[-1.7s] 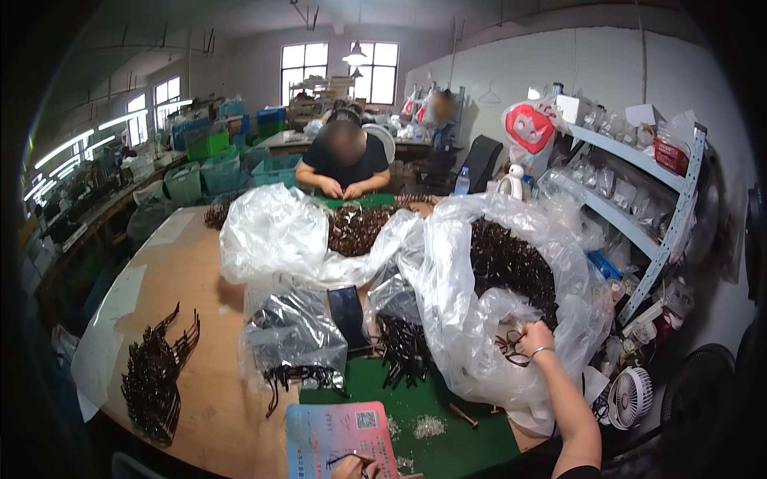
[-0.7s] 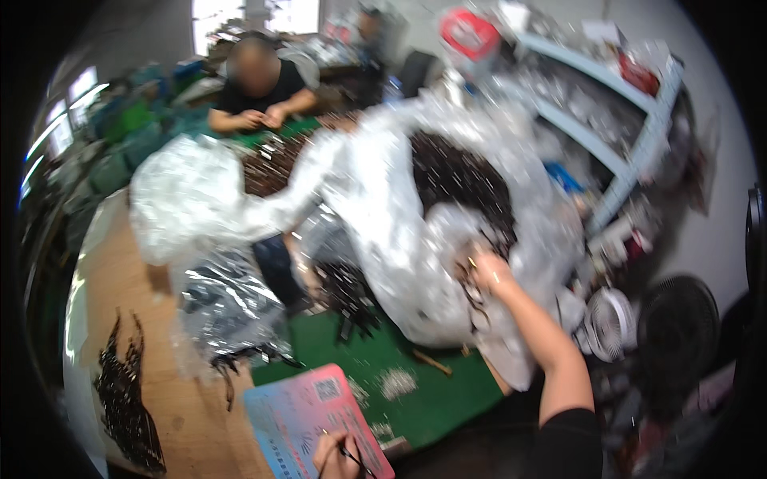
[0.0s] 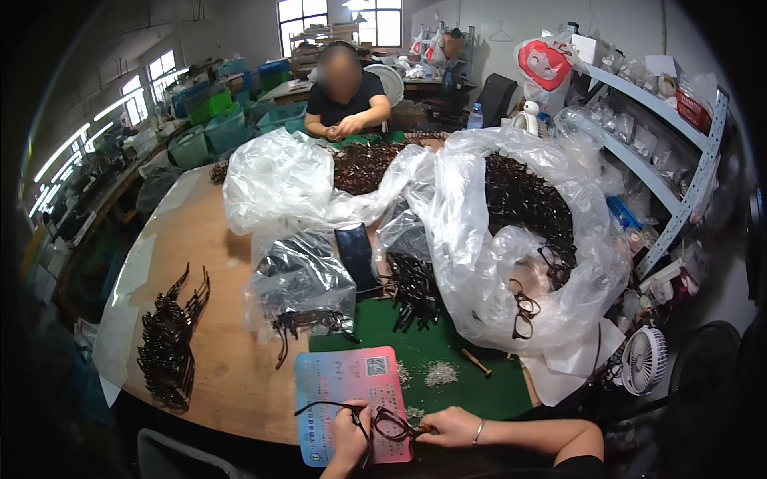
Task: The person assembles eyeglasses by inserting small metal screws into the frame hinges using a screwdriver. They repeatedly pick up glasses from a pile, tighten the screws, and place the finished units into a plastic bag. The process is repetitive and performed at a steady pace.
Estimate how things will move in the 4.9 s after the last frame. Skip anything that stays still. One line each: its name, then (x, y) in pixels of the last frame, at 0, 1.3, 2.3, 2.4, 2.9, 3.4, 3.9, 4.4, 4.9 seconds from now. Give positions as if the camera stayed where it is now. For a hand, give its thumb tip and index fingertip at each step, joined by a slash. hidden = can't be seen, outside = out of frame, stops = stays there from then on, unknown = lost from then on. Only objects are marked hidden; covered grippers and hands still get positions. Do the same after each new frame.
brown eyeglass frame front: (400, 426) (386, 436) (389, 444) stops
dark eyeglass temple arm: (324, 404) (344, 430) (353, 439) (356, 439) (350, 435) (346, 422) (348, 422) (350, 432) (355, 434)
dark eyeglass temple arm: (366, 436) (390, 452) (387, 455) stops
green electric screwdriver: hidden (434, 440) (447, 413) (450, 412) (445, 412) (425, 417) (421, 416) (418, 418) (432, 412)
left hand: (367, 410)/(364, 408) (370, 412)/(371, 407) (379, 421)/(385, 412) stops
right hand: (417, 438)/(420, 429) (418, 449)/(416, 434) (441, 421)/(425, 404) (443, 421)/(428, 404) (439, 421)/(423, 404) (415, 433)/(397, 418) (417, 429)/(398, 415) (417, 432)/(403, 415) (432, 413)/(427, 389)

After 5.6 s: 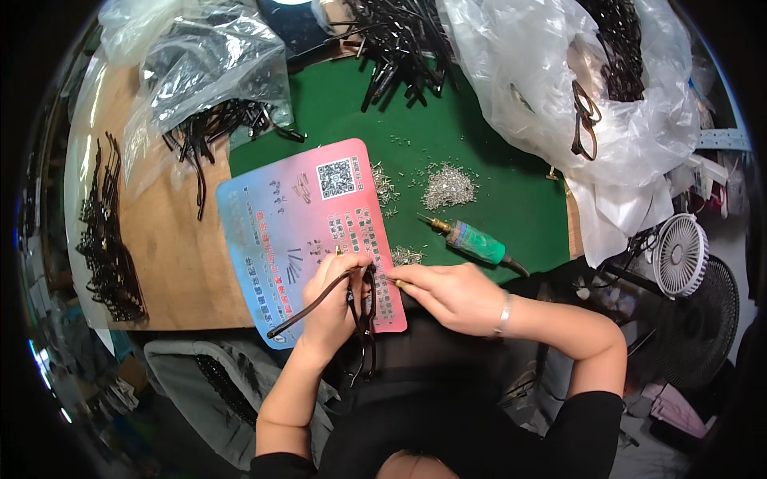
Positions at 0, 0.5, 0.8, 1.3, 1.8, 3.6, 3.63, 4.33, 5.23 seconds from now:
dark eyeglass temple arm: (314, 302) (299, 287) (300, 289) (305, 297) (311, 303) (307, 293) (307, 293) (309, 277) (312, 272)
dark eyeglass temple arm: (360, 335) (346, 341) (347, 343) (354, 339) (361, 332) (361, 330) (361, 330) (366, 321) (368, 321)
brass hand screwdriver: (400, 284) (385, 280) (386, 282) (396, 275) (400, 279) (398, 277) (396, 277) (388, 272) (393, 269)
left hand: (363, 269)/(364, 262) (361, 269)/(362, 261) (362, 267)/(363, 261) (361, 267)/(363, 261) (360, 273)/(363, 265) (357, 265)/(359, 261) (356, 265)/(359, 261) (351, 257)/(352, 252) (354, 254)/(352, 251)
right hand: (415, 292)/(397, 273) (400, 286)/(378, 268) (400, 289)/(378, 269) (390, 280)/(409, 267) (392, 289)/(409, 273) (395, 282)/(409, 266) (394, 284)/(409, 267) (389, 280)/(403, 261) (388, 274)/(405, 258)

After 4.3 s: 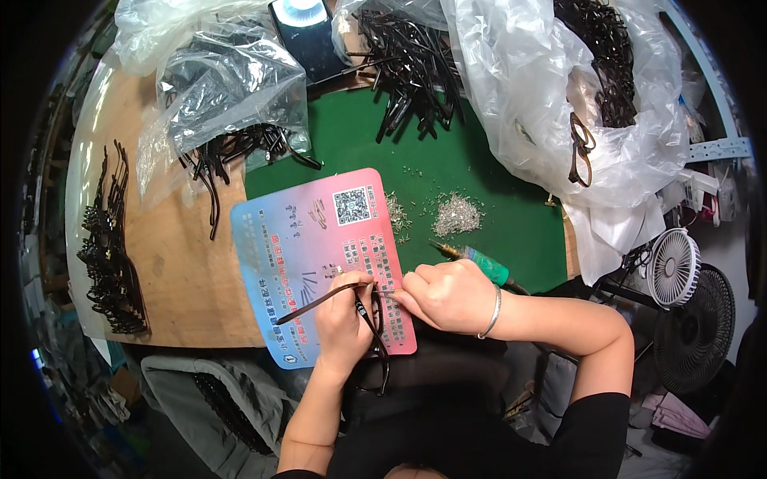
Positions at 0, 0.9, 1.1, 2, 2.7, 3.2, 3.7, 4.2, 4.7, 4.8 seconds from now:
brown eyeglass frame front: (381, 335) (383, 335) (384, 334) (380, 327) (373, 318) (375, 315) (372, 312) (377, 313) (394, 324) (394, 327)
dark eyeglass temple arm: (321, 299) (325, 294) (325, 295) (328, 311) (309, 310) (305, 301) (305, 306) (309, 310) (345, 308) (344, 310)
green electric screwdriver: (484, 265) (484, 265) (484, 265) (484, 265) (484, 265) (484, 265) (484, 265) (484, 265) (491, 259) (503, 262)
brass hand screwdriver: (398, 295) (403, 292) (400, 292) (389, 274) (419, 201) stops
left hand: (363, 280)/(364, 276) (365, 278)/(364, 274) (365, 279)/(364, 275) (364, 281)/(364, 275) (351, 275)/(352, 271) (348, 274)/(349, 270) (345, 280)/(347, 274) (345, 277)/(349, 271) (372, 277)/(379, 272) (375, 278)/(381, 274)
right hand: (399, 302)/(413, 284) (399, 296)/(415, 282) (401, 295)/(412, 281) (399, 274)/(400, 266) (390, 356)/(390, 336) (397, 344)/(391, 330) (395, 343)/(389, 329) (406, 350)/(401, 331) (475, 272)/(482, 238) (481, 279)/(485, 246)

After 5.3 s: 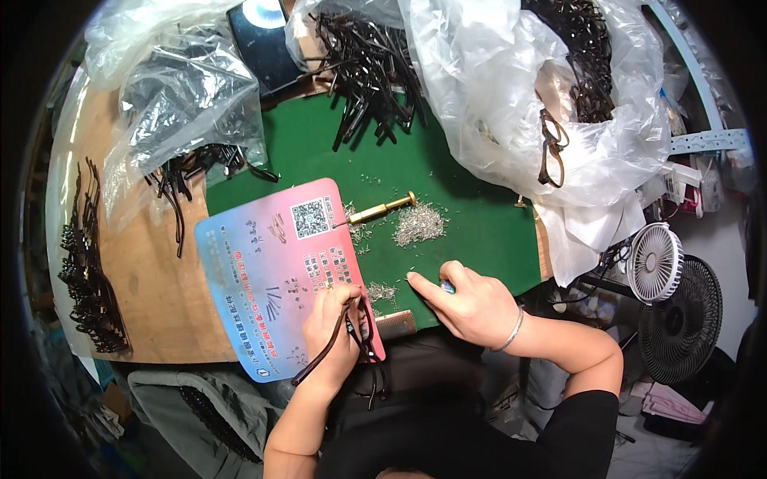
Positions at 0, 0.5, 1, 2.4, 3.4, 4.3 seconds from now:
brown eyeglass frame front: (373, 344) (373, 336) (363, 344) (358, 302) (349, 291) (344, 280)
dark eyeglass temple arm: (328, 344) (319, 340) (296, 311) (299, 287) (295, 263) (271, 234)
dark eyeglass temple arm: (368, 359) (365, 361) (352, 362) (360, 320) (370, 421) (339, 392)
green electric screwdriver: (448, 286) (435, 294) (423, 295) (431, 293) (425, 290) (428, 297)
left hand: (347, 296)/(354, 288) (349, 296)/(353, 292) (349, 297)/(350, 289) (318, 254)/(322, 243) (393, 361)/(394, 352) (371, 343)/(365, 335)
right hand: (438, 302)/(417, 278) (435, 300)/(409, 280) (415, 315)/(384, 292) (414, 317)/(396, 286) (421, 303)/(395, 279) (416, 324)/(391, 305)

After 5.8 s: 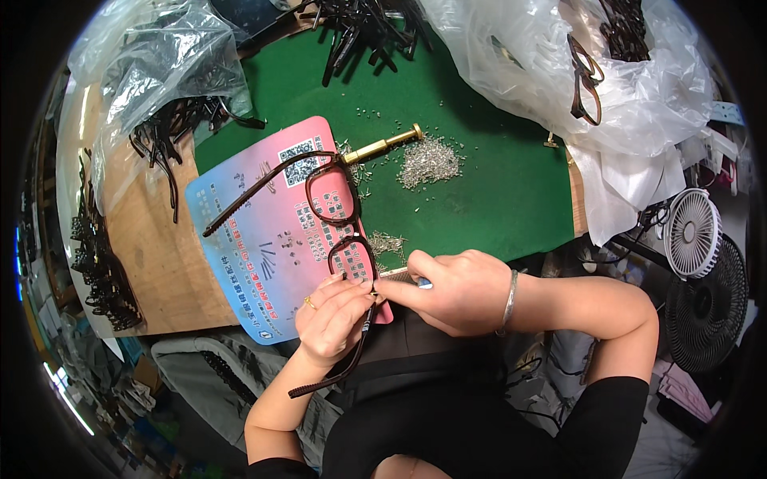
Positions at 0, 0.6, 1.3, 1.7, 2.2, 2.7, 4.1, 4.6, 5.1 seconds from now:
brown eyeglass frame front: (346, 230) (347, 230) (190, 316) (197, 315) (205, 314) stops
dark eyeglass temple arm: (261, 182) (277, 181) (149, 260) (156, 266) stops
dark eyeglass temple arm: (348, 365) (353, 363) (208, 228) (211, 232) (215, 237) stops
green electric screwdriver: (423, 283) (418, 280) (449, 258) (443, 251) (469, 258) (563, 145) (446, 305) (443, 293) (457, 243)
dark eyeglass temple arm: hidden hidden (253, 121) (250, 126) (215, 167) (329, 255) (355, 368) (411, 331) (382, 278)
left hand: (373, 298)/(369, 294) (375, 298)/(370, 298) (239, 299)/(235, 305) (235, 121)/(220, 122) (208, 205)/(212, 178) (343, 283)/(315, 221) (401, 330)/(424, 316) (416, 338)/(428, 299) (379, 283)/(384, 249)
right hand: (421, 300)/(383, 284) (420, 299)/(392, 279) (442, 272)/(429, 247) (435, 262)/(425, 240) (461, 264)/(458, 240) (541, 147)/(548, 147) (425, 330)/(428, 313) (419, 336)/(420, 301) (436, 268)/(444, 197)

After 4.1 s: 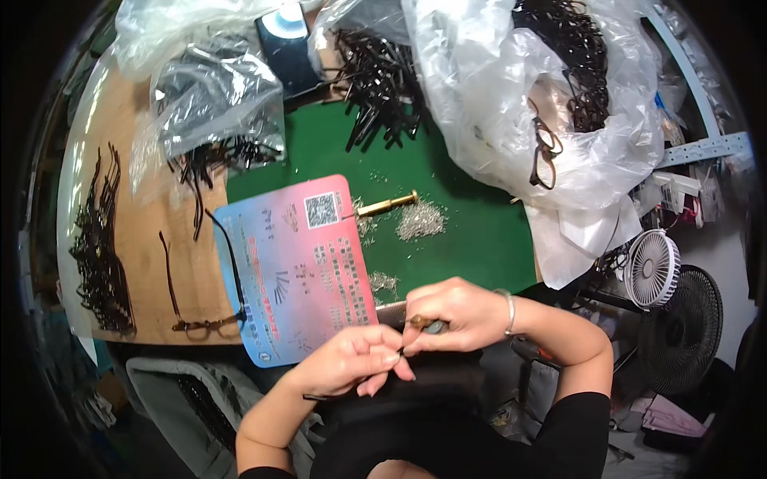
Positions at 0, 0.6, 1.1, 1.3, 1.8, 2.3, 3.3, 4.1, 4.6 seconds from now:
green electric screwdriver: (431, 326) (428, 321) (439, 285) (470, 269) (464, 265) (460, 260) (397, 307) (390, 307) (453, 275)
dark eyeglass temple arm: (350, 383) (399, 355) (377, 311) (378, 305) (376, 307) (364, 312) (367, 305) (368, 309) (356, 242)
left hand: (394, 347)/(412, 340) (404, 359)/(415, 328) (375, 313)/(381, 286) (372, 302)/(378, 276) (371, 302)/(377, 279) (360, 301)/(365, 280) (363, 297)/(365, 275) (366, 293)/(368, 271) (362, 234)/(360, 217)
right hand: (415, 345)/(417, 333) (409, 354)/(408, 330) (421, 305)/(431, 248) (459, 281)/(461, 246) (450, 279)/(439, 246) (452, 278)/(435, 245) (388, 313)/(379, 300) (390, 311)/(376, 289) (436, 280)/(430, 255)

